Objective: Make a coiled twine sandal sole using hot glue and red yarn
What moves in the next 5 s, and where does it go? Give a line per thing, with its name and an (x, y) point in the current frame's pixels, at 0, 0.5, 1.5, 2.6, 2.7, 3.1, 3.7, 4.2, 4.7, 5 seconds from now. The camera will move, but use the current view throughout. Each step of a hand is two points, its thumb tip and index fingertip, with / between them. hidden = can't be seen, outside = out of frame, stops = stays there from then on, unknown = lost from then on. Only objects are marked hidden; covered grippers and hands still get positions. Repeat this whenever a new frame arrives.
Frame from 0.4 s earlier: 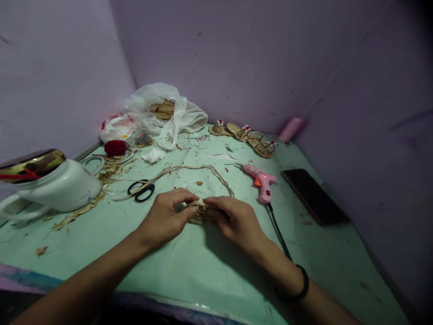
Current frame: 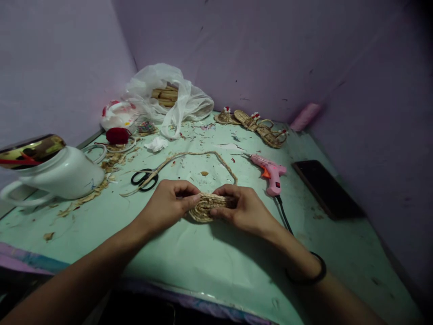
coiled twine sandal sole: (206, 207) (198, 209) (199, 207) (198, 208) (197, 207) (197, 208) (196, 208) (197, 209) (203, 209) (205, 211)
left hand: (202, 198)/(201, 201) (191, 197)/(198, 200) (191, 211)/(195, 210) (193, 213)/(196, 208) (193, 213)/(197, 207) (197, 213)/(197, 203) (194, 213)/(197, 207) (194, 214)/(197, 208) (196, 214)/(197, 206) (195, 214)/(196, 204)
right hand: (212, 210)/(210, 197) (207, 208)/(202, 208) (205, 211)/(201, 204) (207, 211)/(202, 202) (207, 212)/(202, 205) (206, 212)/(202, 203) (205, 212)/(202, 206) (206, 213)/(203, 206) (213, 212)/(212, 193) (212, 228)/(211, 208)

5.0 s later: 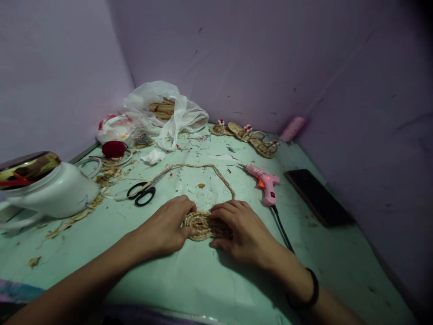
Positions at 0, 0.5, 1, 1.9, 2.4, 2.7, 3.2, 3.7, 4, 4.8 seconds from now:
coiled twine sandal sole: (204, 226) (209, 227) (209, 225) (208, 225) (207, 228) (207, 227) (208, 226) (212, 226) (214, 226) (202, 227)
left hand: (194, 229)/(195, 218) (206, 236)/(212, 222) (207, 229)/(208, 227) (207, 234)/(210, 222) (206, 236)/(211, 222) (207, 233)/(209, 223) (206, 234)/(210, 222) (206, 237)/(212, 222) (212, 231)/(210, 197) (184, 185)/(188, 184)
right hand: (212, 244)/(210, 222) (220, 238)/(211, 231) (218, 236)/(214, 238) (219, 235)/(212, 235) (220, 234)/(218, 230) (219, 235)/(217, 234) (218, 238)/(213, 236) (221, 231)/(214, 221) (257, 202)/(251, 208) (259, 192)/(267, 221)

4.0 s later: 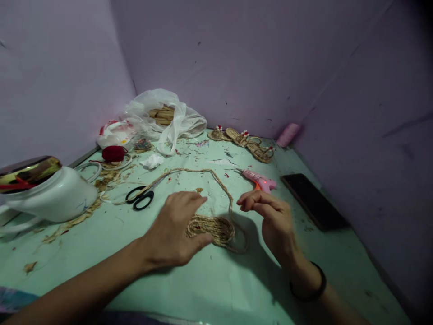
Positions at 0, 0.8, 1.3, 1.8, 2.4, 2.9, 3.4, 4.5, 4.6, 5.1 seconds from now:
coiled twine sandal sole: (210, 229) (198, 230) (198, 230) (198, 230) (198, 230) (198, 230) (209, 229) (205, 229) (206, 229) (209, 227)
left hand: (209, 235)/(207, 201) (182, 189)/(186, 188) (193, 209)/(196, 208) (193, 208)/(192, 215) (194, 215)/(191, 229) (193, 213)/(192, 225) (193, 215)/(196, 212) (175, 182)/(167, 199) (176, 181)/(164, 200) (200, 238)/(200, 217)
right hand: (252, 205)/(247, 212) (254, 196)/(263, 224) (222, 235)/(210, 206) (230, 239)/(214, 199) (229, 244)/(213, 201) (231, 237)/(216, 198) (226, 228)/(224, 227) (225, 218)/(220, 219) (233, 211)/(229, 211) (247, 209)/(244, 210)

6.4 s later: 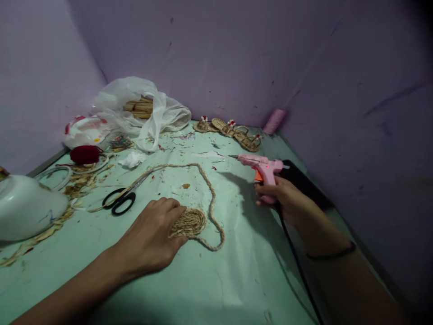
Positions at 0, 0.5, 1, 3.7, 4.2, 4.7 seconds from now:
pink hot glue gun: (264, 167) (251, 237) (249, 251) hidden (256, 229) (259, 227)
right hand: (256, 189)/(256, 186) (259, 262)/(248, 251) (262, 275)/(243, 248) unknown

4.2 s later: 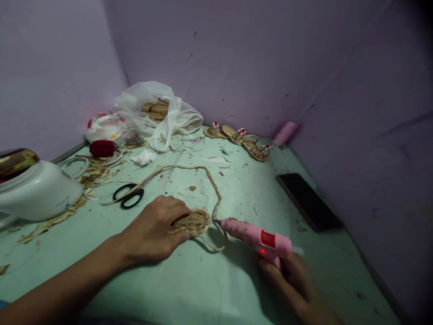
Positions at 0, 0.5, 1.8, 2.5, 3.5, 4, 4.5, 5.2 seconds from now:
pink hot glue gun: (260, 239) (263, 237) (251, 180) stops
left hand: (188, 232)/(193, 219) (187, 230)/(194, 217) (182, 231)/(191, 217) (183, 229)/(192, 218) (183, 230)/(193, 218) (181, 230)/(193, 220) (182, 232)/(192, 218) (178, 227)/(198, 217)
right hand: (264, 263)/(258, 251) (264, 261)/(257, 253) (214, 251)/(218, 255) (214, 238)/(218, 242) (212, 218)/(208, 223) (208, 215)/(213, 219) (214, 225)/(208, 229) (213, 223)/(208, 230)

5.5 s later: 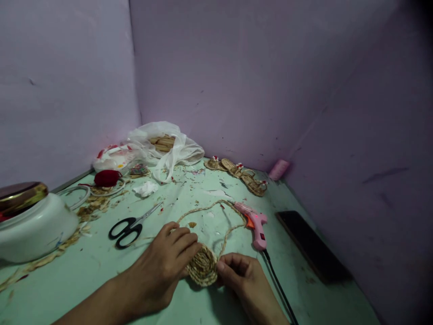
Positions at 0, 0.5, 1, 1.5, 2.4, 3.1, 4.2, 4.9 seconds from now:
coiled twine sandal sole: (202, 265) (199, 261) (198, 262) (199, 264) (197, 225) (183, 227) stops
pink hot glue gun: (254, 220) (254, 220) (254, 220) (254, 220) (254, 220) hidden (248, 272) (249, 269)
left hand: (184, 261)/(206, 246) (193, 273)/(203, 254) (194, 275)/(200, 258) (192, 274)/(204, 250) (200, 244)/(201, 229) (191, 237)/(187, 233) (192, 237)/(191, 234) (191, 238)/(190, 235)
right hand: (215, 258)/(216, 274) (216, 271)/(213, 275) (211, 274)/(206, 276) (236, 243)/(233, 247) (206, 230)/(213, 219) unknown

